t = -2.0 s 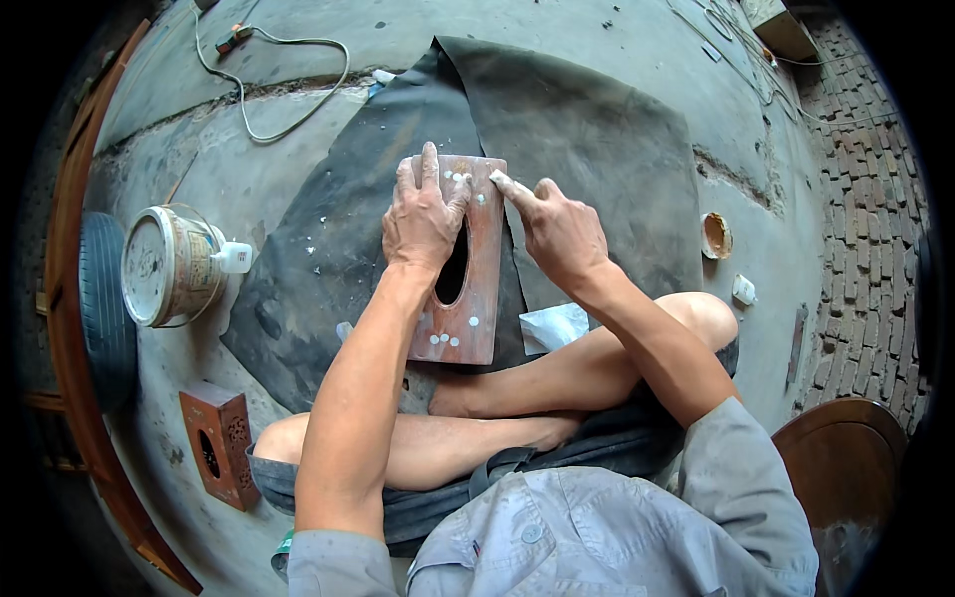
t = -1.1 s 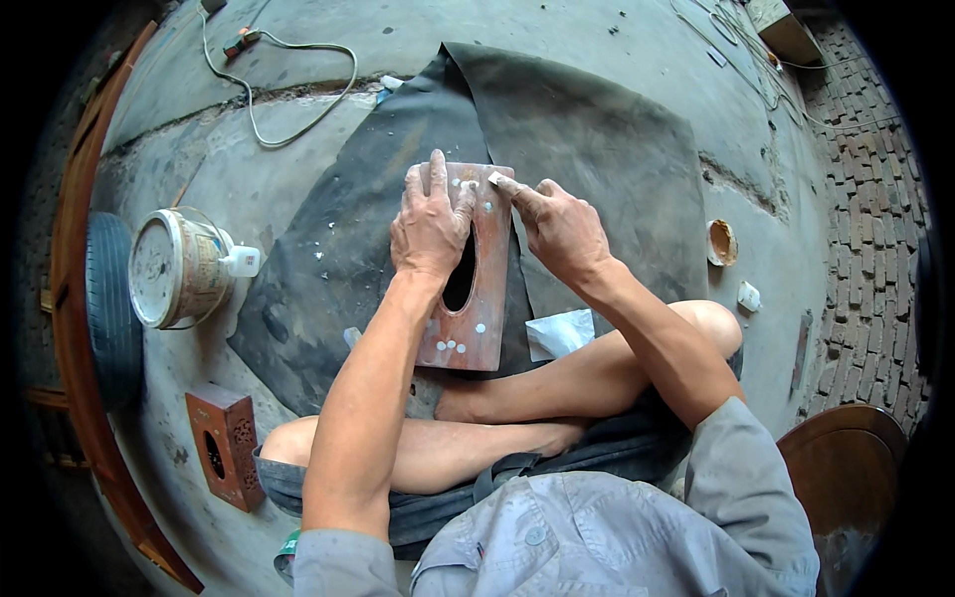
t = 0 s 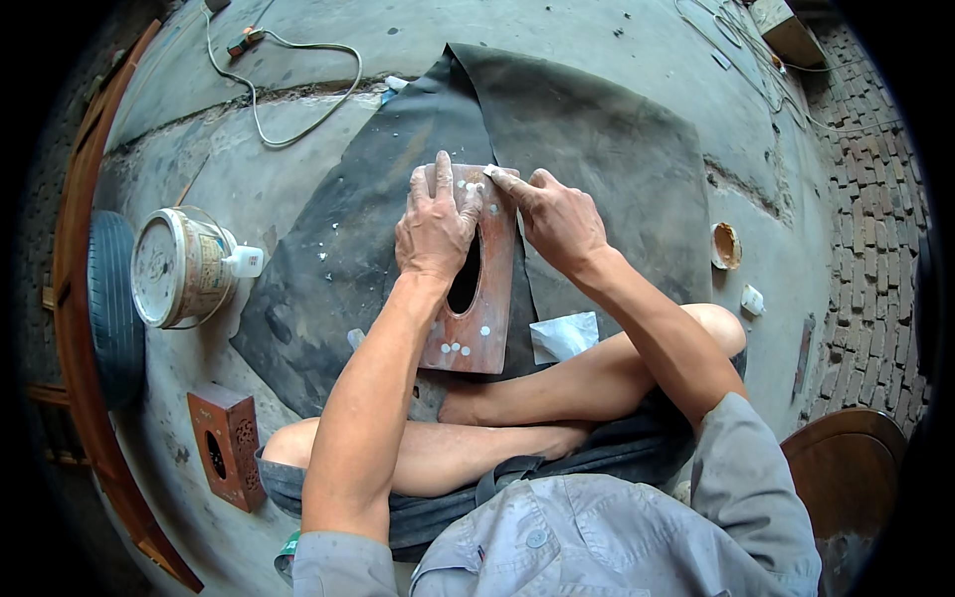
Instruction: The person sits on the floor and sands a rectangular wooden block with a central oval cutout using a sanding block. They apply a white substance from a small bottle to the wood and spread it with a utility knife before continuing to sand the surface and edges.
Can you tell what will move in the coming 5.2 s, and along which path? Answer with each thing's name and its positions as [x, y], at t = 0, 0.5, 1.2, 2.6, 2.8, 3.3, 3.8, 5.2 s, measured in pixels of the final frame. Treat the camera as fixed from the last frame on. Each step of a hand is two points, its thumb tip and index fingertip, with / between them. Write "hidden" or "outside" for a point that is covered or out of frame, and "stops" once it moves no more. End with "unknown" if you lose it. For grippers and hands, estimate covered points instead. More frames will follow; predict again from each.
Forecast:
yellow-handled knife: [491, 172] [493, 175] [494, 182] [494, 170] [493, 172] [493, 173] [494, 175] [469, 177]
right hand: [531, 202]/[502, 176] [531, 206]/[502, 180] [528, 206]/[500, 184] [536, 194]/[503, 174] [534, 192]/[504, 174] [528, 192]/[503, 175] [538, 199]/[503, 177] [504, 202]/[484, 180]

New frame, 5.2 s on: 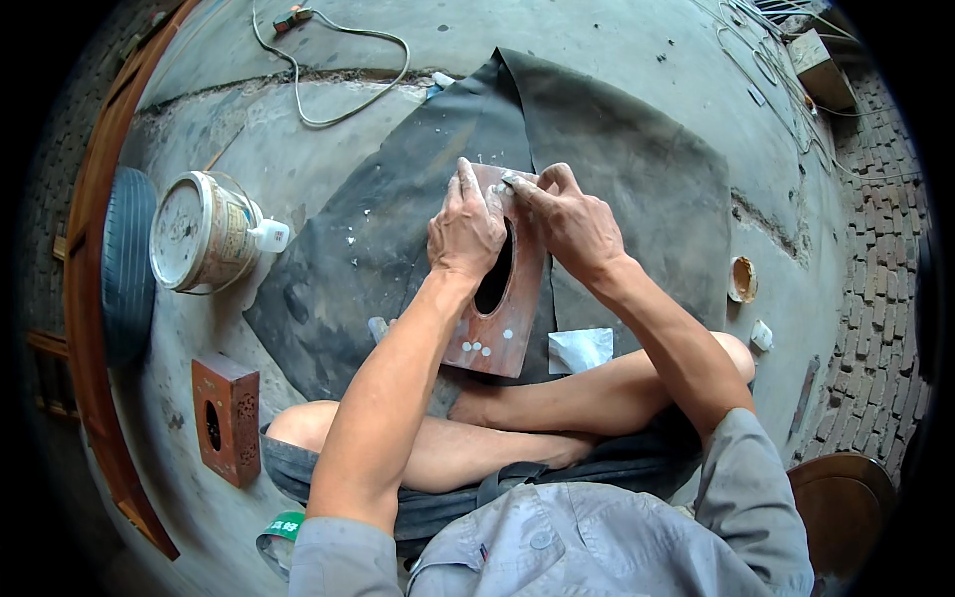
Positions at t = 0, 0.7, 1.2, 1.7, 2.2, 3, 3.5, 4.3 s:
yellow-handled knife: [509, 182] [507, 180] [508, 182] [508, 178] [510, 186] [506, 181] [506, 176] [626, 242]
left hand: [496, 196]/[457, 163] [498, 191]/[459, 160] [495, 191]/[458, 160] [496, 192]/[459, 161] [495, 195]/[459, 162] [497, 195]/[459, 163] [496, 195]/[460, 162] [478, 186]/[467, 173]
right hand: [540, 211]/[523, 187] [535, 212]/[521, 186] [537, 211]/[519, 184] [534, 198]/[517, 177] [543, 210]/[524, 189] [535, 210]/[521, 187] [536, 204]/[520, 182] [578, 359]/[577, 325]

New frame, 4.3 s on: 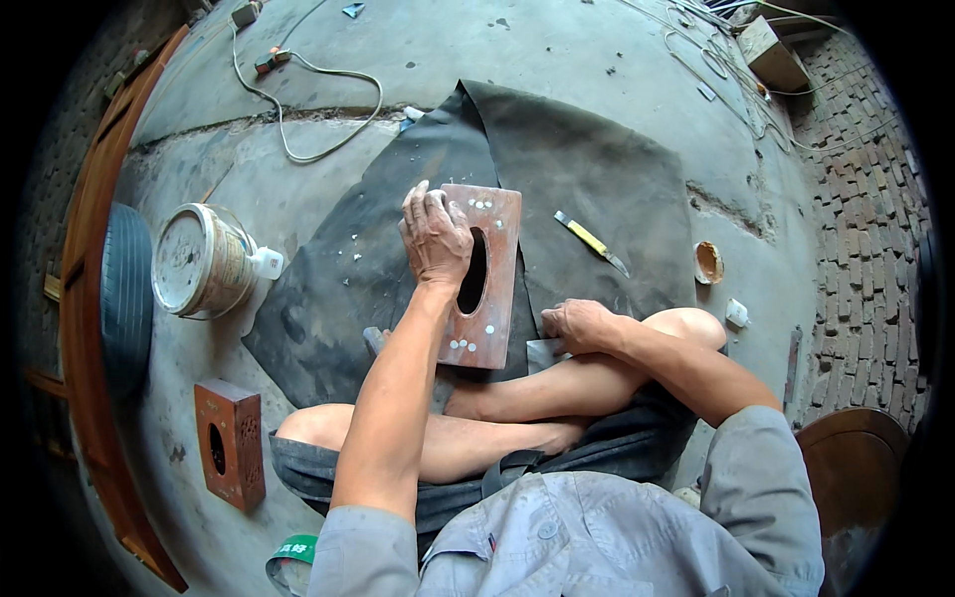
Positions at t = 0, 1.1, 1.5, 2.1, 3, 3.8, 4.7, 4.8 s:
piece of pale sandpaper: [545, 351] [557, 257] [532, 331] [547, 355] [496, 214] [496, 222] [505, 213] [508, 240]
left hand: [452, 205]/[441, 194] [507, 234]/[495, 226] [505, 289]/[511, 286] [508, 303]/[510, 318] [458, 260]/[431, 223] stops
right hand: [560, 356]/[556, 325] [571, 243]/[575, 247] [548, 337]/[540, 322] [529, 338]/[521, 274] [498, 236]/[498, 188] [494, 236]/[495, 193] [497, 232]/[502, 191] [497, 250]/[504, 207]

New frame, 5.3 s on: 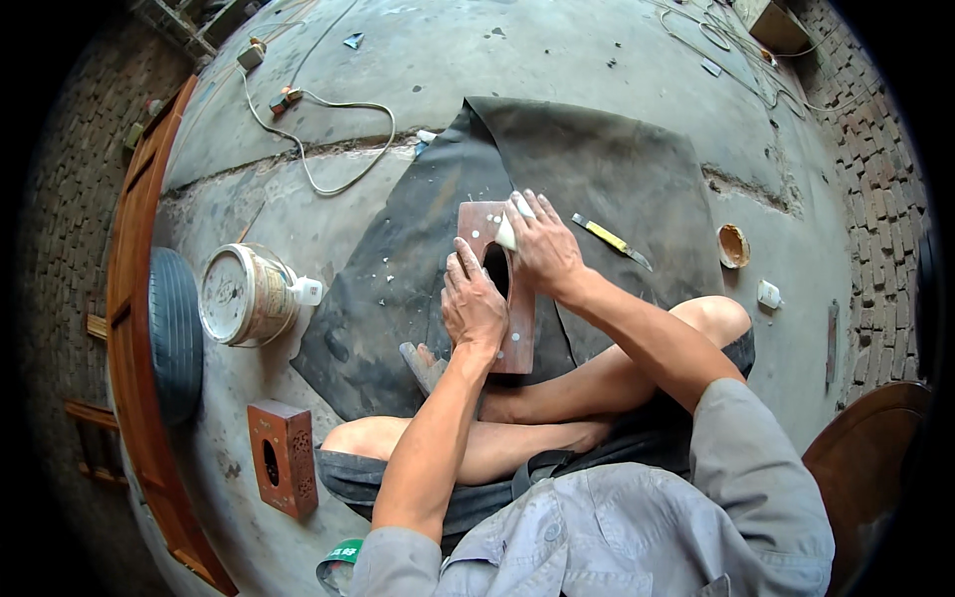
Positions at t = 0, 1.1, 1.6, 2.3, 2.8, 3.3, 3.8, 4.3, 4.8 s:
piece of pale sandpaper: [510, 228] [512, 236] [525, 225] [520, 234] [533, 179] [539, 210] [532, 216] [600, 295] [580, 315]
right hand: [514, 249]/[513, 207] [515, 250]/[518, 208] [526, 254]/[528, 208] [539, 254]/[527, 209] [514, 184]/[520, 186] [521, 218]/[530, 202] [525, 219]/[545, 203] [610, 300]/[600, 254] [580, 294]/[558, 247]

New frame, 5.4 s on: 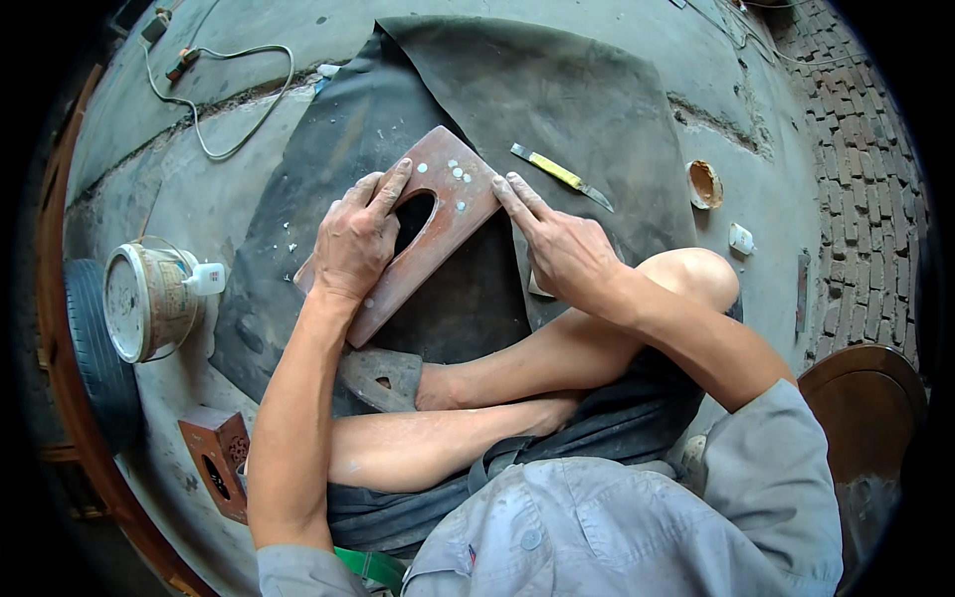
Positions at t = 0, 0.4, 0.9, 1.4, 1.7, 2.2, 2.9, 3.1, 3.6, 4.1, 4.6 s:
yellow-handled knife: [558, 173] [558, 173] [548, 163] [578, 149] [623, 156] [309, 125] [287, 156] [286, 157] [289, 154] [300, 132] [613, 219]
small white glue bottle: [206, 279] [206, 279] [206, 279] [212, 273] [213, 274] [221, 232] [239, 230] [239, 230] [240, 229] [240, 227] [239, 239]
left hand: [386, 214]/[410, 164] [385, 216]/[407, 165] [391, 210]/[395, 158] [232, 276]/[205, 293] [230, 264]/[213, 272] [234, 235]/[220, 225] [252, 230]/[244, 226] [251, 229]/[243, 226] [252, 227]/[246, 224] [255, 222]/[243, 222] [245, 237]/[230, 240]
right hand: [543, 237]/[503, 176] [530, 242]/[500, 176] [561, 203]/[543, 168] [567, 161]/[575, 150] [623, 140]/[614, 153] [293, 129]/[293, 146] [278, 158]/[280, 171] [276, 160]/[278, 174] [276, 162]/[278, 176] [286, 138]/[289, 148] [602, 198]/[582, 194]

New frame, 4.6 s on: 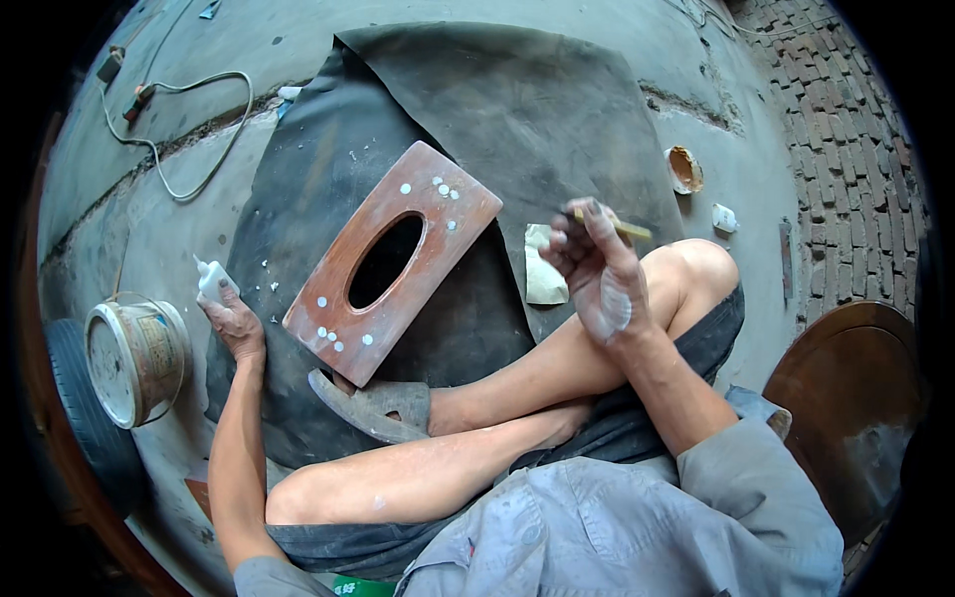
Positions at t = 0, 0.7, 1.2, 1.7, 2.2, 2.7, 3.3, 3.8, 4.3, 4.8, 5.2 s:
yellow-handled knife: [609, 224] [570, 219] [569, 220] [570, 220] [568, 225] [562, 206] [563, 205] [578, 204] [376, 213] [232, 224] [231, 230]
small white glue bottle: [216, 284] [211, 288] [212, 289] [213, 287] [211, 288] [213, 288] [214, 288] [214, 287] [211, 295] [186, 344] [183, 344]
left hand: [222, 281]/[207, 284] [216, 285]/[201, 290] [215, 286]/[202, 290] [215, 285]/[202, 290] [214, 285]/[203, 290] [216, 286]/[202, 289] [217, 284]/[204, 288] [217, 285]/[205, 290] [217, 291]/[212, 284] [201, 327]/[206, 325] [196, 322]/[202, 321]
right hand: [597, 204]/[574, 201] [565, 205]/[547, 201] [562, 206]/[545, 202] [562, 207]/[545, 203] [562, 209]/[546, 207] [554, 192]/[538, 188] [558, 193]/[540, 190] [572, 189]/[553, 184] [340, 210]/[330, 235] [206, 241]/[212, 254] [205, 247]/[210, 259]

